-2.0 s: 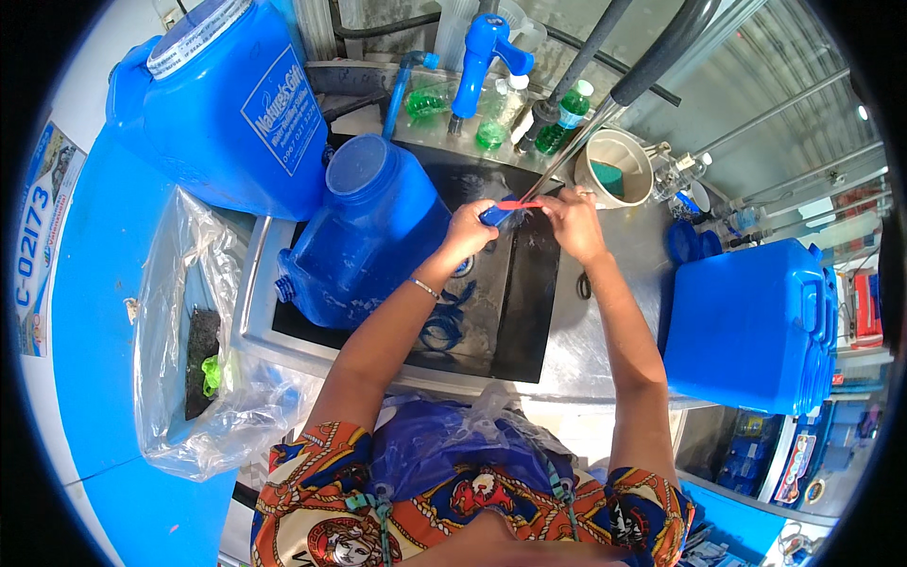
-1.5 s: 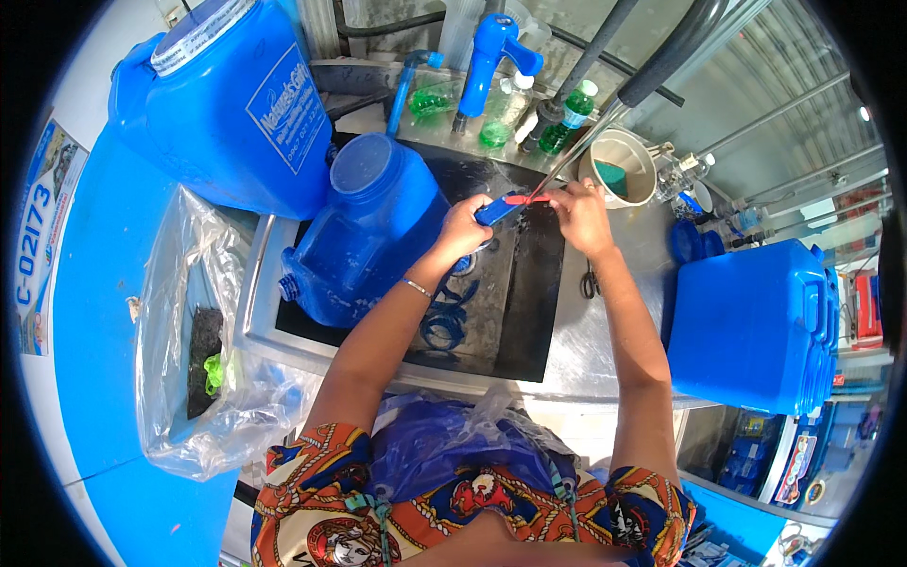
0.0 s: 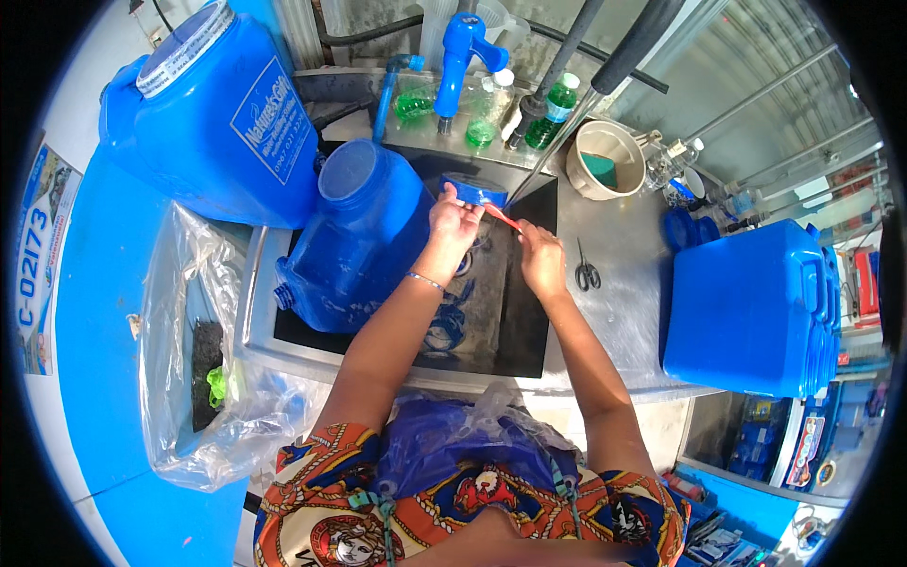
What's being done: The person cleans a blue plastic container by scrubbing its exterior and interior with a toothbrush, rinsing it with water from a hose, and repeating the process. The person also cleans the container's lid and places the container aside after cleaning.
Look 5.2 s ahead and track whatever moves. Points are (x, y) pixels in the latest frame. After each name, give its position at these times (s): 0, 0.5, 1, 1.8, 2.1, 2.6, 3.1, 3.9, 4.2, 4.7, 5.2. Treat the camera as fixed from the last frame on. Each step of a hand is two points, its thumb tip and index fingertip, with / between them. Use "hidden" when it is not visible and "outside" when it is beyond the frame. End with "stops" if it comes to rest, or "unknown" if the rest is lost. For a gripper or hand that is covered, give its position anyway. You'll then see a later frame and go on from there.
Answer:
round blue screw cap: (475, 193) (473, 196) (474, 201) (502, 214) (492, 203) (480, 198) (480, 189) (488, 213) (485, 202) (494, 208) (480, 188)
red and white toothbrush: (510, 223) (517, 209) (519, 210) (538, 204) (515, 209) (501, 211) (502, 233) (515, 173) (524, 176) (526, 205) (471, 237)
left hand: (448, 184)/(456, 183) (435, 200)/(448, 187) (454, 200)/(466, 190) (486, 236)/(493, 223) (480, 222)/(496, 210) (455, 180)/(486, 183) (459, 181)/(479, 177) (472, 178)/(502, 188) (463, 171)/(496, 181) (479, 192)/(500, 192) (442, 176)/(472, 171)
right hand: (519, 238)/(518, 222) (521, 228)/(521, 216) (518, 227)/(517, 215) (548, 226)/(550, 207) (506, 234)/(508, 223) (512, 231)/(512, 218) (514, 252)/(506, 233) (535, 181)/(520, 167) (561, 186)/(543, 170) (538, 203)/(536, 197) (485, 235)/(492, 246)

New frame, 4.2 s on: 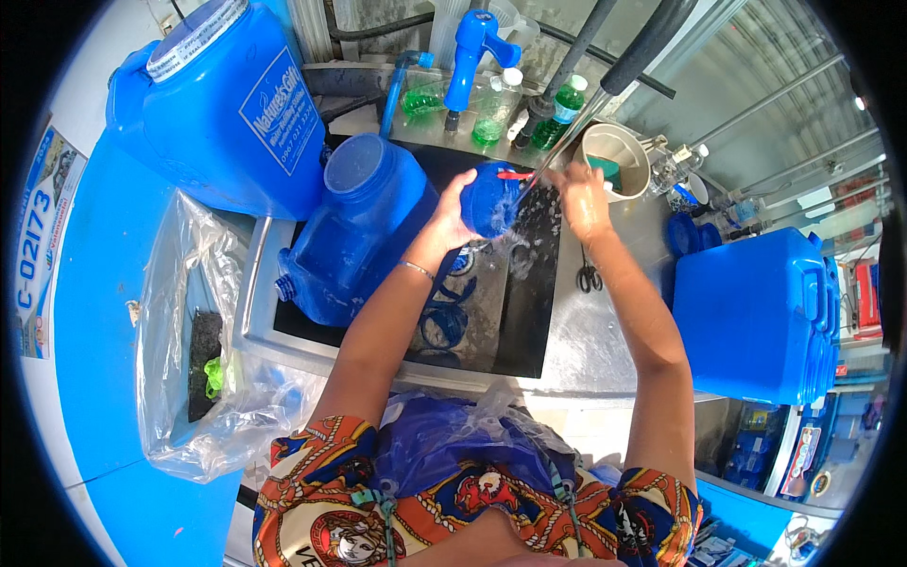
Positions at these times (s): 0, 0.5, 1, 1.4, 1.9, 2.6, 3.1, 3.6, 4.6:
round blue screw cap: (490, 200) (498, 206) (486, 186) (495, 215) (491, 202) (520, 218) (484, 196) (646, 230) (650, 237)
red and white toothbrush: (530, 176) (530, 205) (475, 235) (518, 176) (533, 196) (593, 226) (597, 268) (597, 268) (510, 174)
plain blue plastic water container: (359, 234) (359, 234) (359, 234) (359, 234) (359, 234) (359, 234) (359, 234) (390, 235) (438, 228)
translucent round inner lid: (353, 163) (353, 163) (353, 163) (353, 163) (353, 163) (353, 163) (353, 163) (369, 158) (499, 166)
left hand: (469, 168)/(501, 180) (484, 190)/(505, 191) (448, 173)/(478, 169) (477, 181)/(508, 195) (469, 173)/(499, 185) (503, 186)/(530, 205) (473, 182)/(485, 192) (349, 198)/(327, 208) (468, 199)/(442, 195)
right hand: (566, 187)/(549, 170) (543, 204)/(541, 197) (489, 233)/(496, 244) (541, 179)/(540, 176) (547, 206)/(555, 207) (591, 239)/(603, 238) (486, 195)/(485, 187) (632, 242)/(642, 227) (551, 190)/(533, 173)

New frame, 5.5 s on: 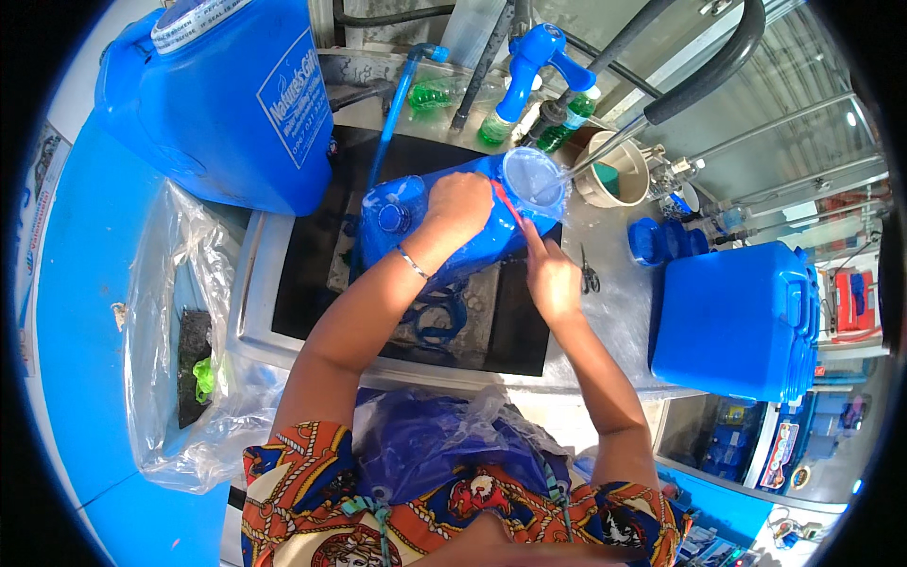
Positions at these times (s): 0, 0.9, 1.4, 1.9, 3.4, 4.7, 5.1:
red and white toothbrush: (517, 215) (500, 209) (526, 241) (523, 194) (604, 303) (601, 285) (601, 285)
plain blue plastic water container: (461, 227) (421, 223) (435, 225) (430, 230) (442, 228) (458, 231) (460, 233)
translucent round inner lid: (533, 177) (456, 145) (481, 156) (475, 153) (484, 164) (652, 229) (655, 244)
left hand: (490, 200)/(478, 195) (427, 187)/(396, 187) (447, 195)/(415, 186) (444, 196)/(416, 193) (443, 195)/(414, 184) (471, 213)/(451, 212) (480, 222)/(455, 220)
right hand: (532, 248)/(527, 219) (505, 227)/(508, 200) (537, 268)/(532, 243) (527, 238)/(528, 210) (594, 249)/(597, 236) (654, 210)/(660, 218) (584, 198)/(588, 187)

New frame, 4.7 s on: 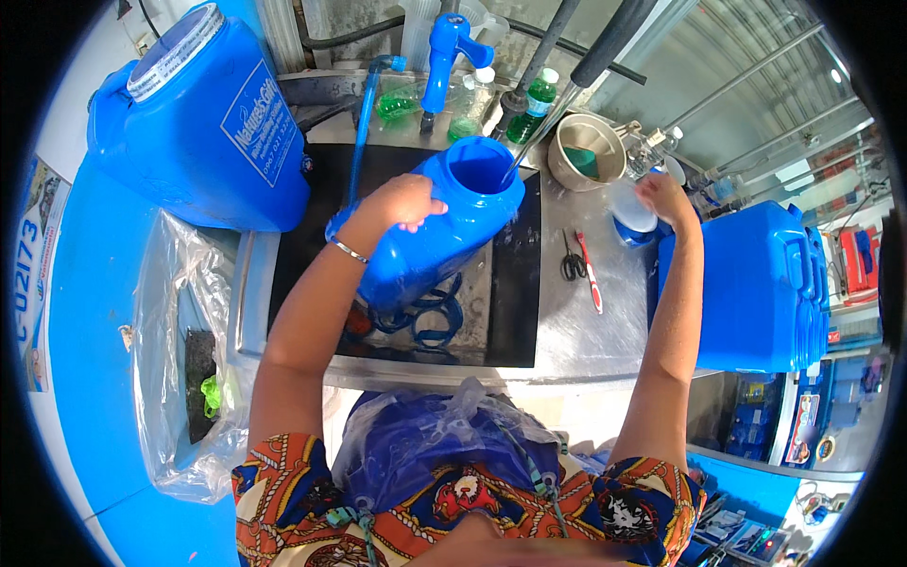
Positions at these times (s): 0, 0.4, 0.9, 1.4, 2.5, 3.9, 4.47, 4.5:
plain blue plastic water container: (432, 230) (432, 231) (412, 253) (416, 247) (423, 256) (473, 276) (460, 292) (460, 292)
green soap bottle with teal label: (533, 106) (533, 106) (541, 102) (519, 131) (539, 112) (499, 111) stops
long blue pipe-handled scrub brush: (359, 156) (359, 156) (359, 156) (359, 156) (359, 156) (332, 162) (544, 247) (585, 237)
left hand: (442, 210)/(424, 212) (450, 219)/(428, 220) (414, 256)/(394, 254) (433, 242)/(411, 241) (453, 261)/(429, 255) (352, 202)/(336, 189) (396, 260)/(397, 242) (403, 262)/(407, 250)
right hand: (633, 186)/(641, 194) (559, 183)/(563, 173) (518, 114)/(549, 107) (532, 141)/(524, 112) (525, 120)/(557, 114) (471, 260)/(463, 235) (614, 198)/(585, 198) (699, 197)/(658, 189)

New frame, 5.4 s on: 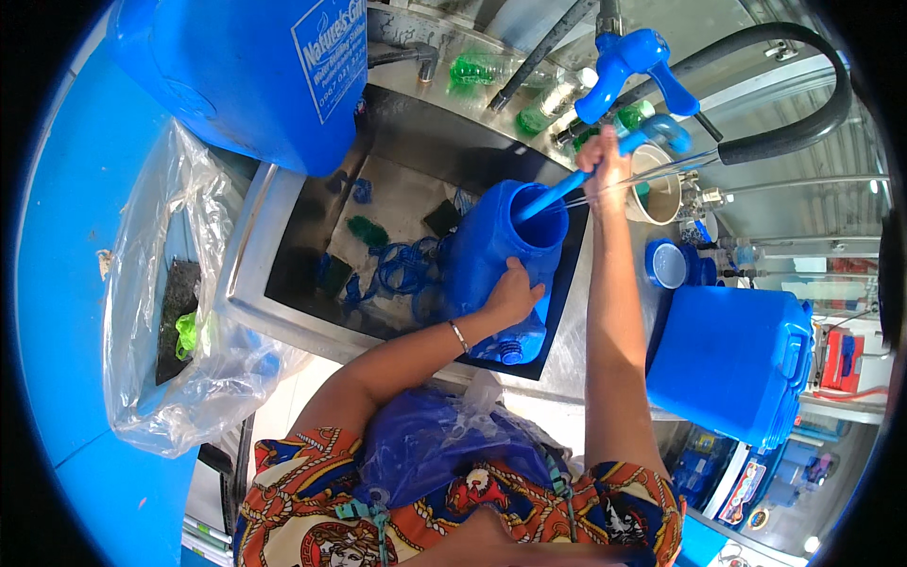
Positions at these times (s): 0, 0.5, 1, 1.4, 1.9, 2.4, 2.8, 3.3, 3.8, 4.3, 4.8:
plain blue plastic water container: (503, 269) (503, 264) (506, 264) (507, 263) (506, 264) (505, 270) (502, 270) (499, 272) (504, 270) (506, 269) (509, 246)
long blue pipe-handled scrub brush: (581, 176) (587, 177) (594, 176) (597, 175) (584, 177) (574, 171) (578, 169) (579, 166) (597, 176) (582, 171) (640, 207)
left hand: (541, 288)/(514, 270) (539, 283)/(513, 266) (540, 283)/(512, 260) (538, 283)/(512, 263) (538, 280)/(514, 260) (542, 290)/(514, 266) (538, 287)/(508, 262) (536, 284)/(509, 258) (539, 290)/(514, 262) (532, 283)/(510, 259) (530, 233)/(523, 206)
right hand: (606, 135)/(596, 161) (562, 155)/(563, 185) (583, 158)/(577, 183) (590, 159)/(579, 181) (569, 153)/(566, 178) (562, 149)/(562, 175) (557, 152)/(560, 180) (554, 152)/(554, 176) (591, 155)/(589, 176) (572, 154)/(573, 161) (655, 176)/(642, 196)

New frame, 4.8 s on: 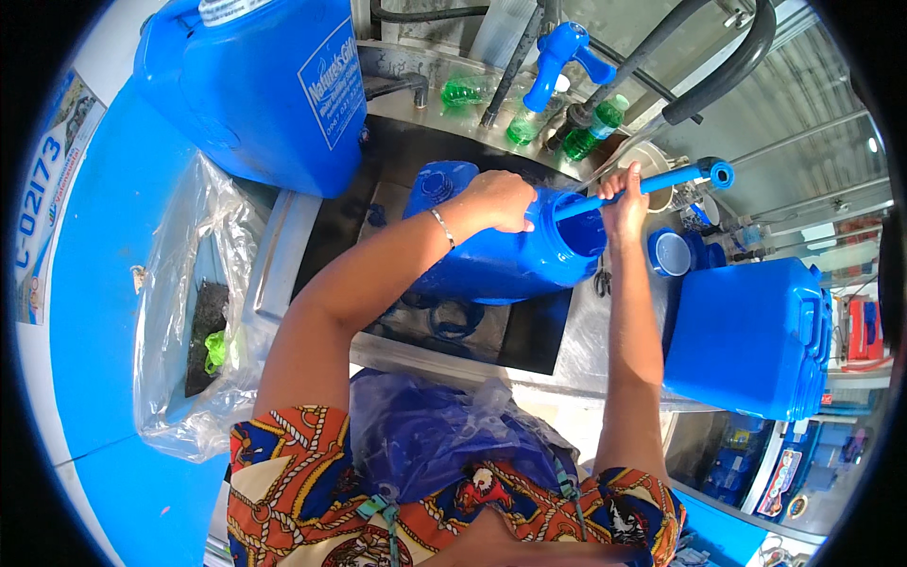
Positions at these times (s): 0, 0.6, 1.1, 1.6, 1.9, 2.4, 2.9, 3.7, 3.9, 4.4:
plain blue plastic water container: (503, 241) (481, 234) (488, 238) (480, 242) (478, 235) (487, 235) stops
long blue pipe-handled scrub brush: (624, 193) (606, 183) (662, 201) (633, 210) (648, 209) (644, 222) (617, 205) (615, 184) (620, 173) (608, 179)
left hand: (526, 232)/(517, 208) (495, 214)/(481, 188) (498, 219)/(487, 192) (490, 227)/(482, 199) (492, 219)/(476, 191) (510, 223)/(493, 198) (517, 235)/(502, 210) (503, 217)/(484, 197) (504, 219)/(486, 197) (511, 224)/(493, 203)
right hand: (635, 163)/(626, 184) (600, 149)/(590, 170) (778, 201)/(750, 202) (691, 191)/(664, 197) (740, 207)/(708, 209) (696, 198)/(669, 213) (610, 185)/(598, 203) (620, 147)/(612, 152) (631, 148)/(620, 151) (612, 138)/(607, 157)

